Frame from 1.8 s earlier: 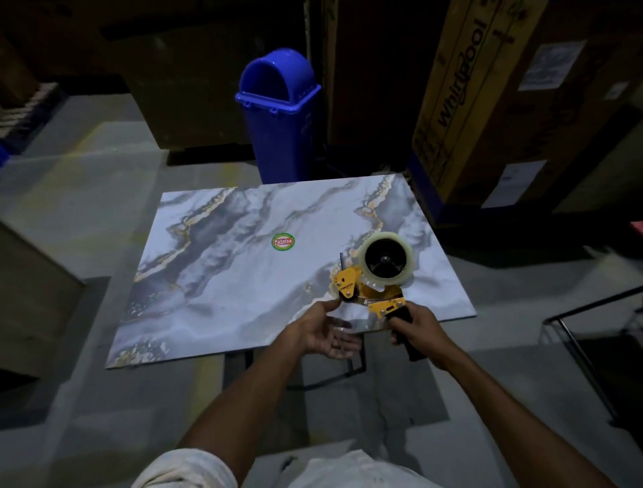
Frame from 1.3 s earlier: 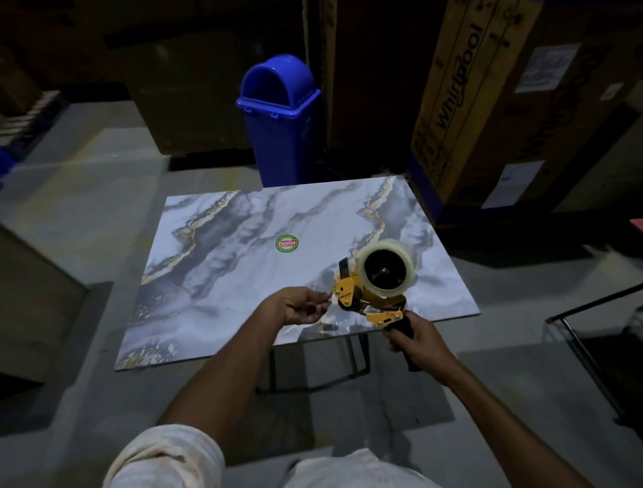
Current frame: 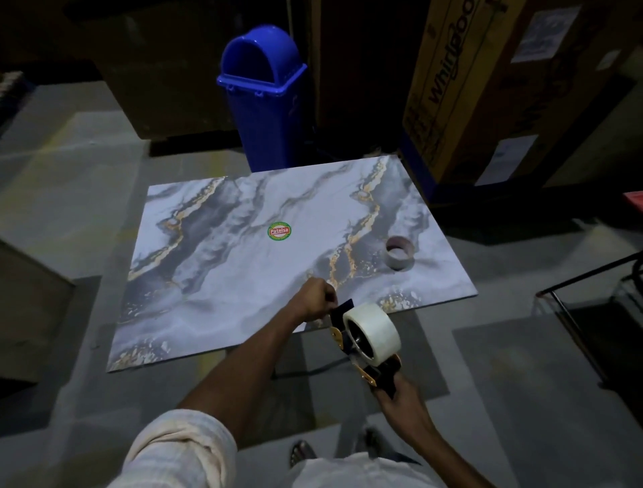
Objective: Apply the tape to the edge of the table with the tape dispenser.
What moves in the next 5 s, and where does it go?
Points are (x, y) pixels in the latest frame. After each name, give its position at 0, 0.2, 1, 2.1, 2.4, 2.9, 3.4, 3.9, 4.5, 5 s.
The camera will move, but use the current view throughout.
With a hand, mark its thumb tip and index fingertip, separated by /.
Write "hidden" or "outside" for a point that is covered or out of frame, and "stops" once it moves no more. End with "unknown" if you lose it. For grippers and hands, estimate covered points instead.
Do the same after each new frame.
yellow tape dispenser with clear tape roll: (367, 344) (367, 353) (355, 357) (354, 350) (346, 352) (334, 362) (342, 359) (347, 357) (349, 347) (345, 342)
left hand: (331, 305)/(330, 305) (338, 310)/(334, 315) (337, 303)/(338, 306) (346, 305)/(324, 304) stops
right hand: (376, 390)/(378, 380) (374, 398)/(377, 390) (364, 399)/(371, 404) (361, 385)/(367, 393) (363, 387)/(361, 386) (364, 392)/(361, 383) (364, 389)/(365, 386) (362, 394)/(364, 399) (363, 381)/(366, 385) (355, 378)/(354, 388)

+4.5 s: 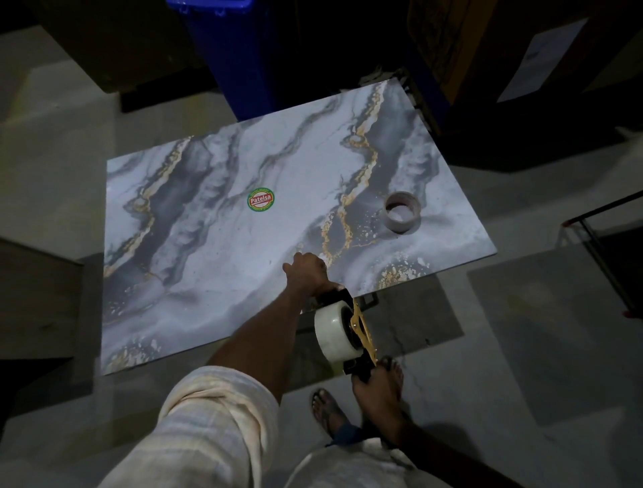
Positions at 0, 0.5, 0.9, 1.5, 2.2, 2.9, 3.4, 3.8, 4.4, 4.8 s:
yellow tape dispenser with clear tape roll: (347, 333) (342, 330) (346, 325) (348, 327) (350, 324) (353, 324) (355, 325) (363, 324) (445, 349) (340, 288)
left hand: (346, 285)/(320, 283) (346, 284)/(321, 283) (346, 285)/(321, 281) (346, 286)/(320, 283) (346, 288)/(322, 283) (346, 288)/(321, 284) (347, 289)/(322, 285) (344, 285)/(318, 289) (330, 281)/(313, 284) (290, 254)/(300, 282)
right hand: (364, 371)/(368, 373) (354, 370)/(354, 379) (363, 368)/(363, 369) (364, 370)/(366, 372) (364, 363)/(371, 373) (371, 361)/(376, 365) (381, 345)/(388, 347) (408, 335)/(405, 327) (509, 380)/(501, 372) (394, 323)/(399, 320)

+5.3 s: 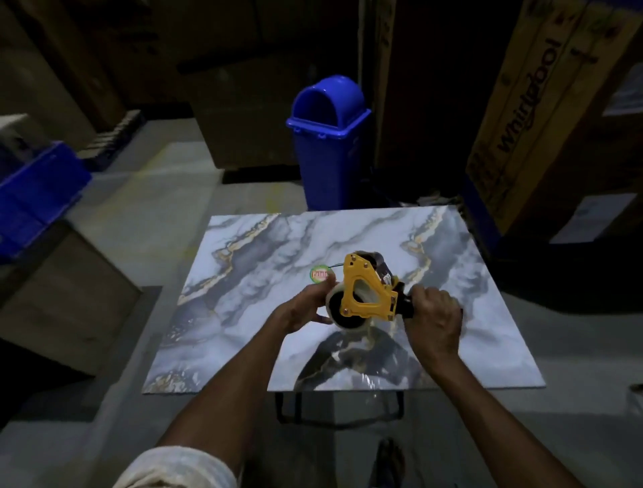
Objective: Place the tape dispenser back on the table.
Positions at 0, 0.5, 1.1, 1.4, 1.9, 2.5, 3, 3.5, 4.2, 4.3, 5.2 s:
yellow tape dispenser with clear tape roll: (365, 293) (364, 254) (346, 231) (343, 230) (353, 226) (349, 228) (351, 230) (353, 228) (347, 235) (348, 235) (344, 243)
left hand: (337, 274)/(346, 291) (356, 258)/(352, 243) (305, 222)/(315, 208) (316, 193)/(323, 199) (336, 203)/(333, 205) (326, 209)/(325, 212) (326, 219)/(326, 215) (330, 213)/(326, 216) (328, 219)/(327, 207) (327, 219)/(326, 207) (318, 231)/(323, 226)
right hand: (421, 316)/(420, 310) (392, 283)/(404, 264) (355, 263)/(358, 267) (354, 258)/(359, 260) (362, 253)/(369, 255) (358, 258)/(366, 257) (357, 262)/(362, 261) (360, 260)/(364, 260) (357, 267)/(359, 269) (357, 267)/(359, 269) (356, 277)/(357, 279)

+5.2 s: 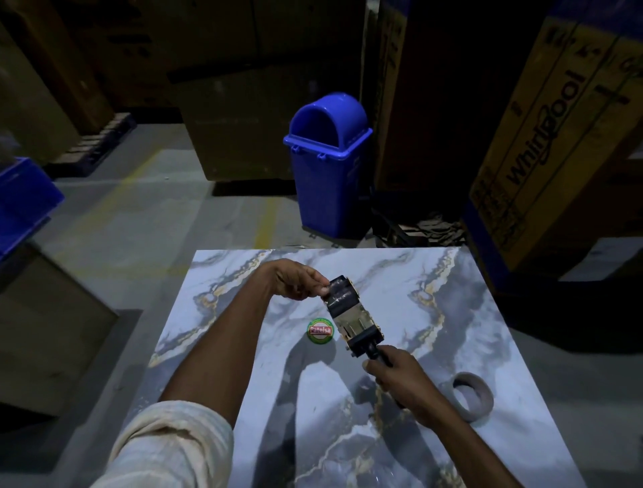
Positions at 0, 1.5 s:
yellow tape dispenser with clear tape roll: (353, 318) (316, 327)
left hand: (320, 294)/(326, 290) (274, 331)/(275, 327)
right hand: (368, 364)/(369, 368) (298, 372)/(319, 359)

